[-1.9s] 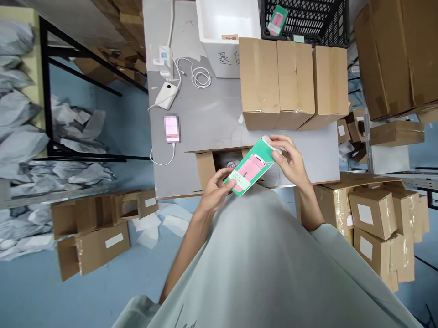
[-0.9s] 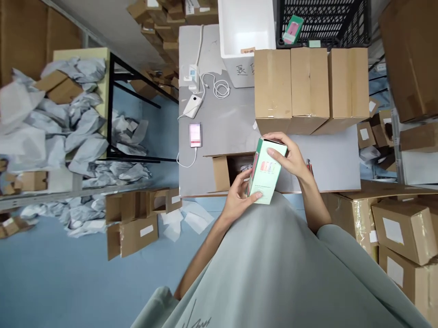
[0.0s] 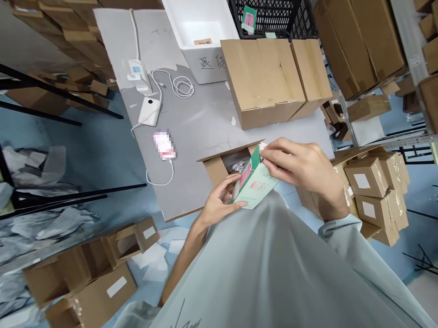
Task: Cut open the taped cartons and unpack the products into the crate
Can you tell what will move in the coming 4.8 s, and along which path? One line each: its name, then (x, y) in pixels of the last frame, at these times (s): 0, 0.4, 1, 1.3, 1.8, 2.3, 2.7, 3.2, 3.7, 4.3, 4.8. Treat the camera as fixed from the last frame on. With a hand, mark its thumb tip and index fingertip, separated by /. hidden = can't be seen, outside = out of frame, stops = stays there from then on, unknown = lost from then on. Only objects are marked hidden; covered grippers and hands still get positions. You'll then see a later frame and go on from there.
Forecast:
green and pink product box: (255, 180) (252, 184) (248, 163) (251, 153) (244, 148) (242, 153) (243, 157) (248, 155) (242, 155) (249, 153) (245, 156)
left hand: (245, 204)/(242, 177) (242, 209)/(239, 183) (241, 190)/(237, 167) (243, 173)/(242, 158) (244, 175)/(233, 155) (242, 181)/(232, 156) (241, 181)/(234, 161) (245, 180)/(235, 157) (240, 181)/(236, 165) (248, 177)/(235, 156) (236, 180)/(236, 163)
right hand: (267, 161)/(257, 160) (271, 166)/(262, 174) (275, 139)/(261, 120) (259, 133)/(250, 116) (254, 131)/(248, 112) (247, 150)/(246, 123) (248, 151)/(248, 125) (252, 139)/(249, 126) (256, 139)/(248, 119) (247, 139)/(247, 124) (249, 140)/(244, 120)

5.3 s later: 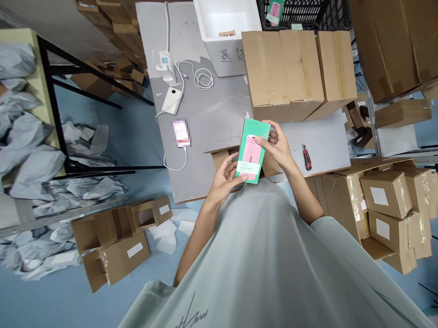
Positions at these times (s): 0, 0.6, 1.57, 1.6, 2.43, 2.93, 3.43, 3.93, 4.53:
green and pink product box: (253, 151) (252, 155) (248, 156) (248, 156) (255, 150) (247, 149) (234, 160) (246, 128) outside
left hand: (249, 176)/(239, 154) (236, 180)/(237, 157) (244, 170)/(234, 153) (244, 170)/(234, 153) (252, 182)/(238, 157) (244, 175)/(227, 157) (241, 179)/(233, 155) (243, 157)/(241, 125) (298, 12)/(289, 7)
right hand: (253, 138)/(258, 120) (256, 143)/(254, 123) (255, 129)/(257, 141) (255, 129)/(257, 141) (260, 133)/(258, 113) (251, 150)/(255, 127) (231, 182)/(232, 154) (252, 163)/(260, 140) (301, 17)/(299, 13)

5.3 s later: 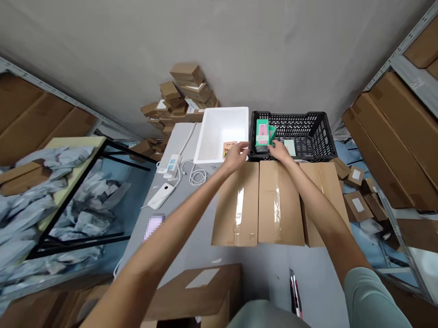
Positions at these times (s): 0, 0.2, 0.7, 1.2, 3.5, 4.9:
open carton with packing inside: (195, 301) (195, 301) (205, 309) (171, 305) outside outside
left hand: (248, 150)/(251, 145) (205, 200)/(210, 190) outside unknown
right hand: (269, 146)/(268, 143) (275, 175)/(274, 166) outside outside outside outside

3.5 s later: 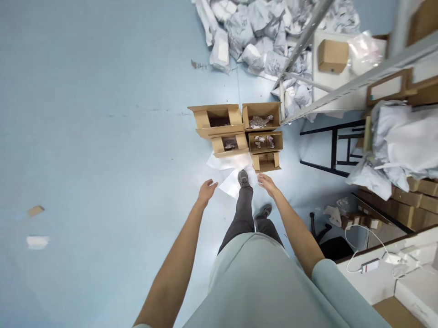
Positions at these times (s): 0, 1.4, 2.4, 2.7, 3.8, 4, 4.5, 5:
right hand: (255, 175)/(256, 174) outside unknown

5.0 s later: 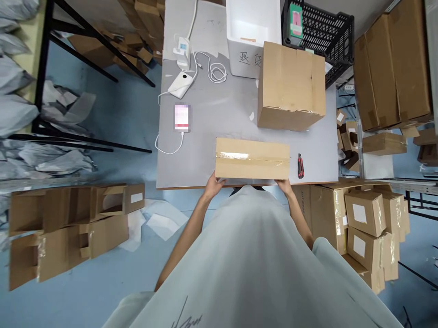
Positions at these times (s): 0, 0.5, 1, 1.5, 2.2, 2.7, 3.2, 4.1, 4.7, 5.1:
taped carton with white label: (253, 160) (259, 156) (258, 156) (258, 156) (261, 156) (260, 160) (258, 155) (256, 151) (259, 157) (256, 153)
left hand: (228, 178)/(226, 169) (227, 172)/(225, 164) (226, 169)/(224, 164) (229, 183)/(229, 173) (220, 159)/(218, 157) (217, 163)/(219, 163) (234, 175)/(232, 172) (226, 170)/(229, 169) (212, 157)/(215, 168) (218, 152)/(220, 160)
right hand: (271, 174)/(274, 169) (286, 167)/(285, 165) (285, 164)/(283, 163) (279, 177)/(277, 176) (292, 154)/(289, 162) (294, 160)/(289, 162) unknown

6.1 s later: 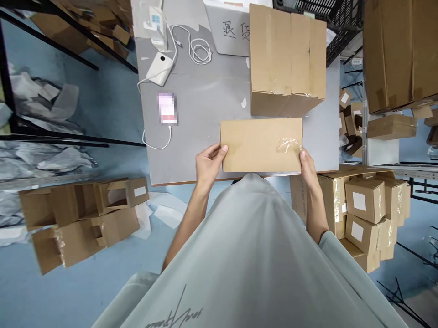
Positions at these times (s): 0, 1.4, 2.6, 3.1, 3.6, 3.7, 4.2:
taped carton with white label: (261, 145) (251, 148) (257, 152) (243, 144) (242, 148) (241, 149) (248, 147)
left hand: (228, 146)/(227, 142) (220, 168)/(217, 150) (217, 142)/(218, 142) (214, 169)/(214, 164) (211, 155)/(216, 159) stops
right hand: (301, 149)/(290, 141) (279, 169)/(276, 157) (294, 151)/(297, 142) (269, 140)/(272, 133) (271, 151)/(272, 147) (270, 151)/(272, 147) (280, 151)/(277, 154)

